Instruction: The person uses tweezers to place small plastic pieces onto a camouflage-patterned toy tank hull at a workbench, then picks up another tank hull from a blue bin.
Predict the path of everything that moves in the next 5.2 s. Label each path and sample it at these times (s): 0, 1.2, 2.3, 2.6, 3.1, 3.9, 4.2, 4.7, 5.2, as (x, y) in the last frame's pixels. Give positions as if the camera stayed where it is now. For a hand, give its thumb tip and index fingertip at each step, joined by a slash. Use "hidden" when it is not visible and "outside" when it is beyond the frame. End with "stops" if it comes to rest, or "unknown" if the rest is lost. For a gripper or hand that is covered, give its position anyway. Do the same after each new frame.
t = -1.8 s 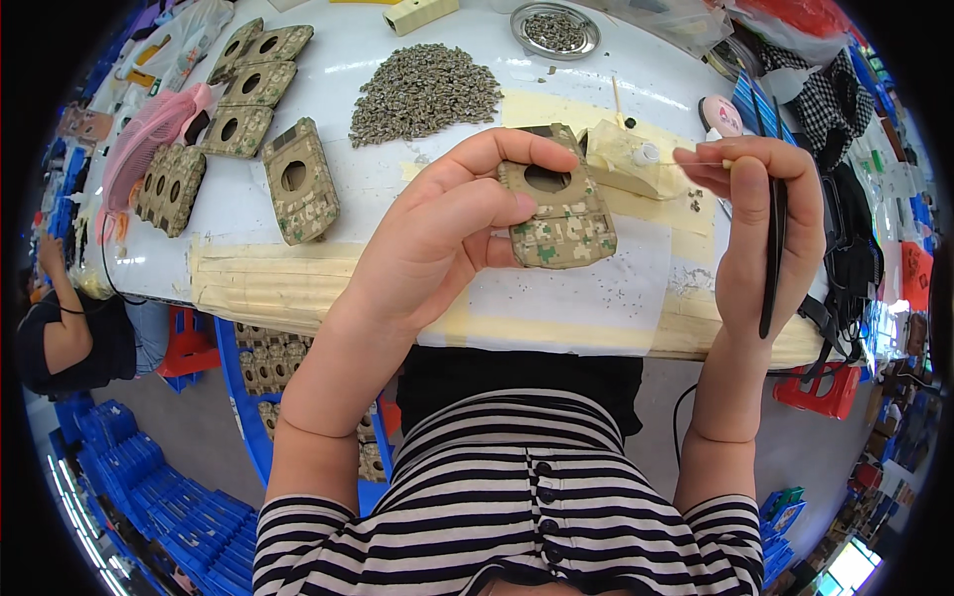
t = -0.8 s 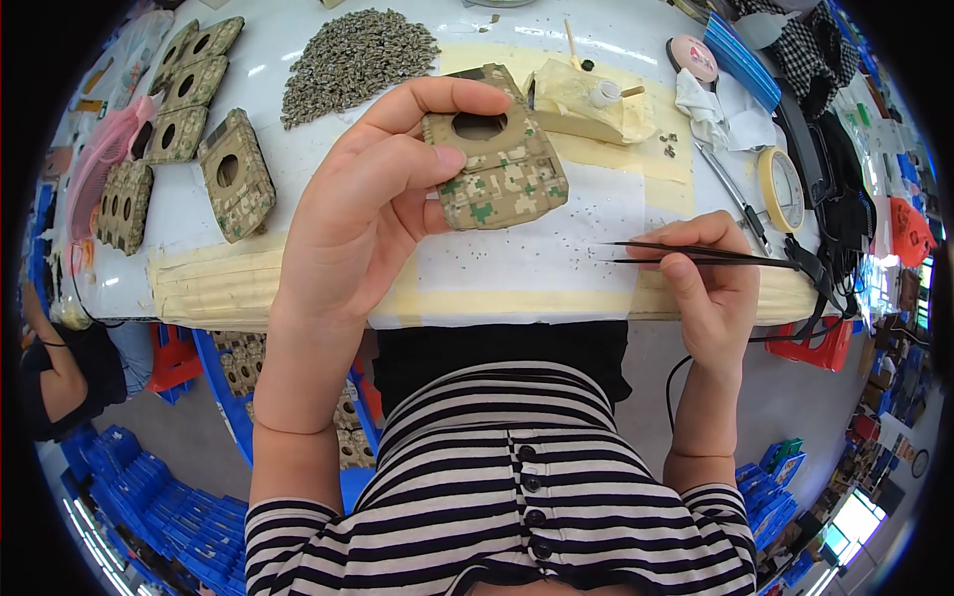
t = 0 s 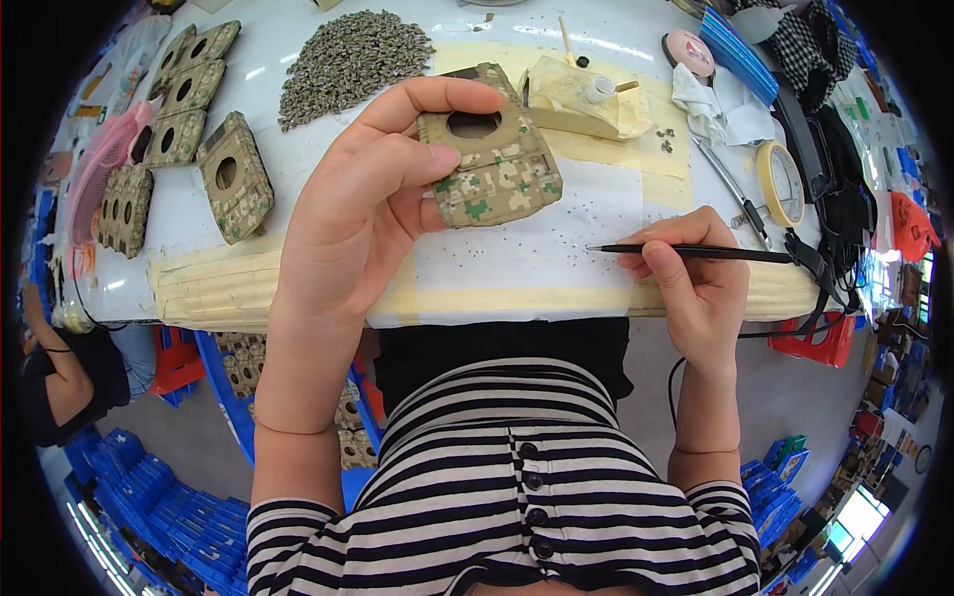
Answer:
camouflage toy tank hull: hidden (522, 206) (509, 191) (510, 190) (509, 190) (509, 179) (500, 179) stops
black tweezers: (695, 252) (722, 134) (698, 111) (694, 113) (708, 118) (733, 129) (733, 184) (722, 210) (718, 215)
right hand: (644, 243)/(649, 242) (677, 118)/(664, 141) (675, 84)/(629, 109) (672, 84)/(629, 109) unknown

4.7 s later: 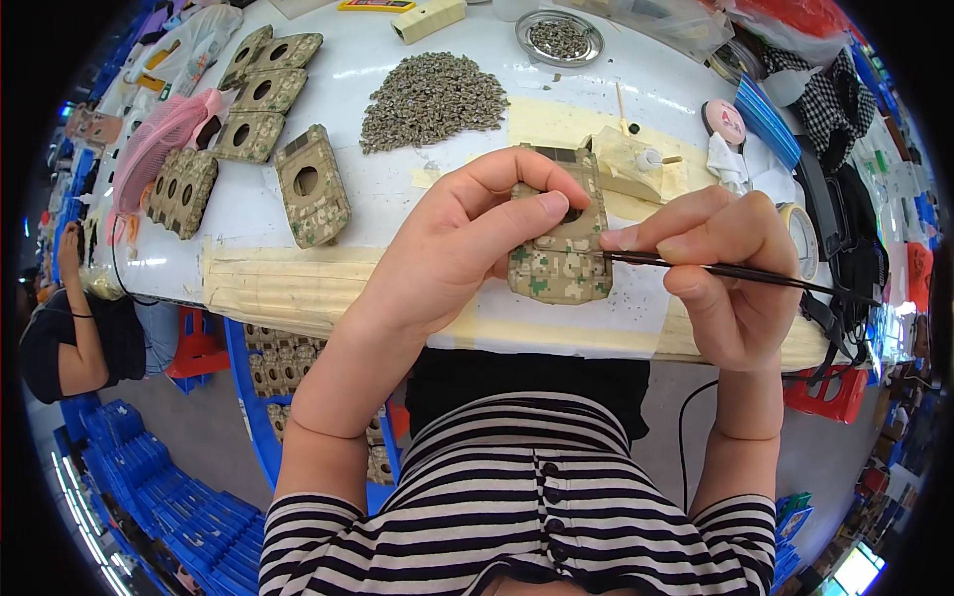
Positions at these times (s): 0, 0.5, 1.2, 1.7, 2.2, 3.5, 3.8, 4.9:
black tweezers: (738, 271) (735, 275) (735, 283) (734, 287) (733, 287) (729, 298) stops
right hand: (637, 283)/(666, 251) (633, 286)/(664, 254) (628, 294)/(662, 257) (642, 299)/(671, 262) (642, 296)/(671, 264) (642, 307)/(669, 265) stops

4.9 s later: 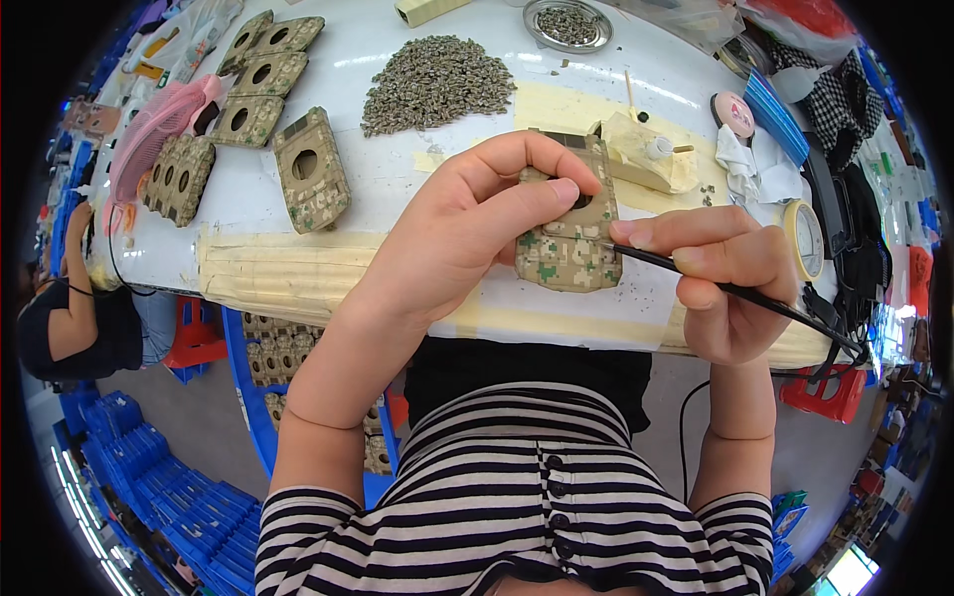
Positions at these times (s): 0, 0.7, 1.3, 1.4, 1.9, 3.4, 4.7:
right hand: (654, 299)/(678, 257) (661, 293)/(687, 252) (658, 296)/(684, 255) (660, 298)/(683, 256) (659, 296)/(684, 255) (658, 283)/(687, 252) (672, 279)/(691, 242)

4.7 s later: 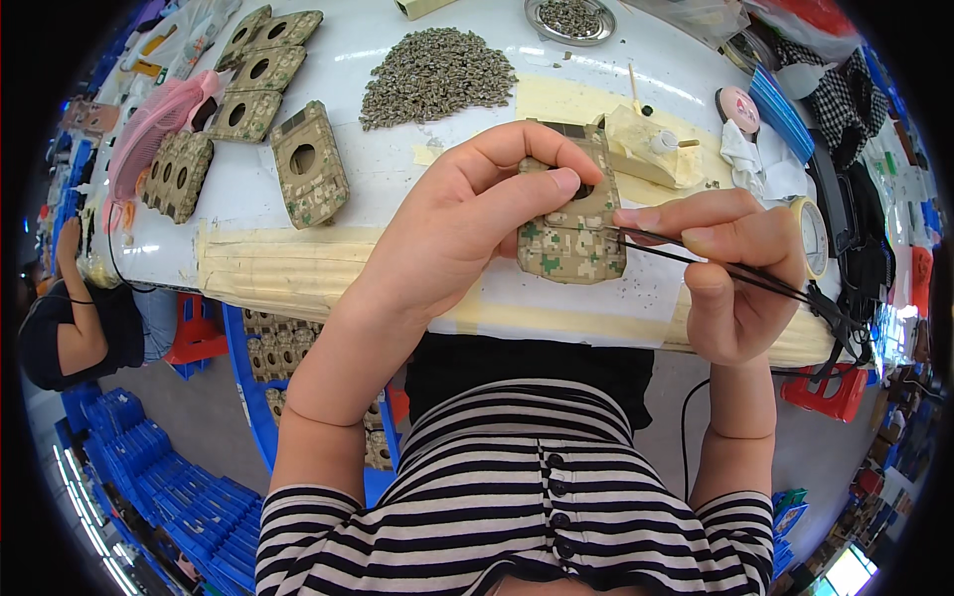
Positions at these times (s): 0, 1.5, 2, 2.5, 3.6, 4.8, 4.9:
camouflage toy tank hull: (571, 209) (545, 151) (557, 162) (563, 173) (548, 174) (569, 197) (568, 197)
black tweezers: (739, 273) (773, 256) (765, 275) (723, 267) (755, 203) (728, 209) (727, 210)
thin glue applicator stick: (684, 143) (684, 143) (684, 143) (684, 143) (684, 143) (641, 190) (640, 189)
left hand: (565, 184)/(584, 175) (529, 137)/(555, 104) (541, 150)/(572, 109) (551, 178)/(572, 118) (539, 180)/(568, 124) (558, 196)/(576, 140) (559, 196)/(576, 141)
right hand: (677, 277)/(696, 239) (764, 272)/(762, 211) (729, 273)/(722, 208) (644, 256)/(668, 214) (716, 151)/(723, 136) (667, 182)/(668, 170) (667, 182)/(667, 169)

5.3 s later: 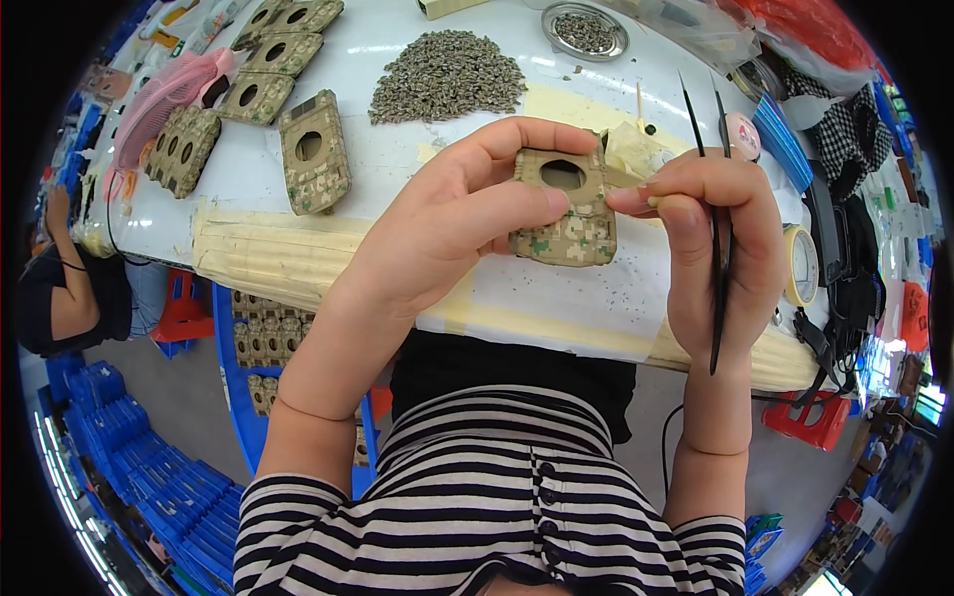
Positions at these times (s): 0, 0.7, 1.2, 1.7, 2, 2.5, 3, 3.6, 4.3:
camouflage toy tank hull: (568, 206) (564, 199) (563, 202) (561, 204) (560, 206) (557, 201) (521, 144) hidden hidden
black tweezers: (720, 228) (767, 221) (768, 251) (717, 228) (715, 228) (781, 228) (754, 240) (647, 299) (640, 298)
thin glue applicator stick: (638, 203) (703, 156) (697, 202) (639, 202) (636, 201) (714, 164) (666, 147) stops
left hand: (558, 203)/(580, 151) (553, 197)/(579, 145) (549, 195)/(582, 141) (551, 202)/(586, 143) (550, 202)/(586, 142) (548, 195)/(579, 137) (495, 131)/(523, 87) unknown
right hand: (664, 195)/(665, 185) (732, 153)/(738, 161) (709, 191)/(713, 184) (660, 189)/(661, 187) (658, 188)/(660, 186) (748, 159)/(742, 163) (752, 215)/(749, 141) (598, 290)/(599, 281) (585, 283)/(589, 283)

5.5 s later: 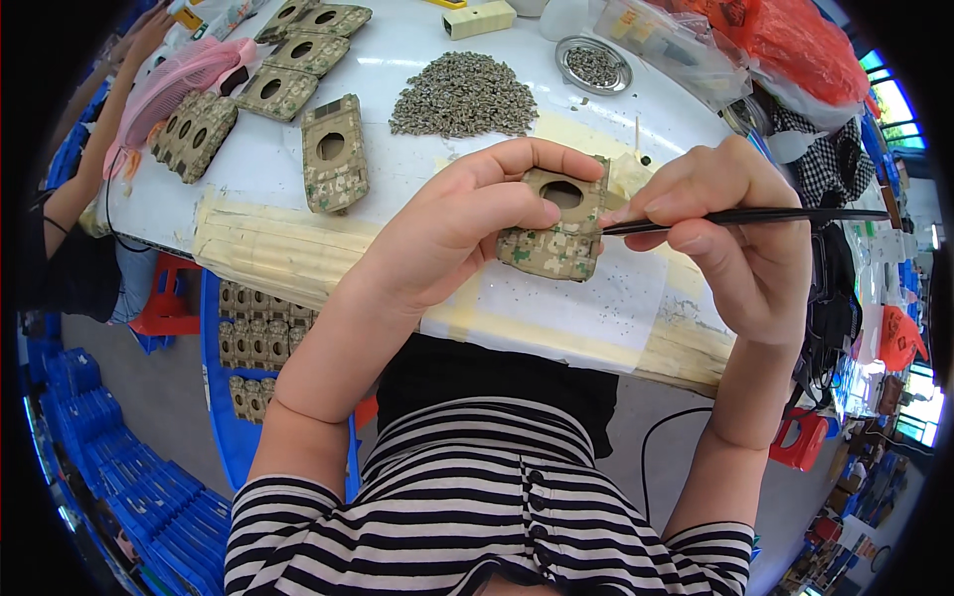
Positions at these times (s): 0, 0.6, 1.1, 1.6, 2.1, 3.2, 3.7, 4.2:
camouflage toy tank hull: (560, 221) (562, 227) (560, 229) (559, 228) (554, 210) (546, 206) stops
black tweezers: (742, 216) (735, 232) (733, 237) (730, 238) (728, 226) (714, 267) stops
right hand: (665, 238)/(655, 205) (645, 263)/(648, 228) (636, 275)/(646, 234) (633, 279)/(644, 235) (660, 236)/(648, 195) (622, 269)/(634, 232) stops

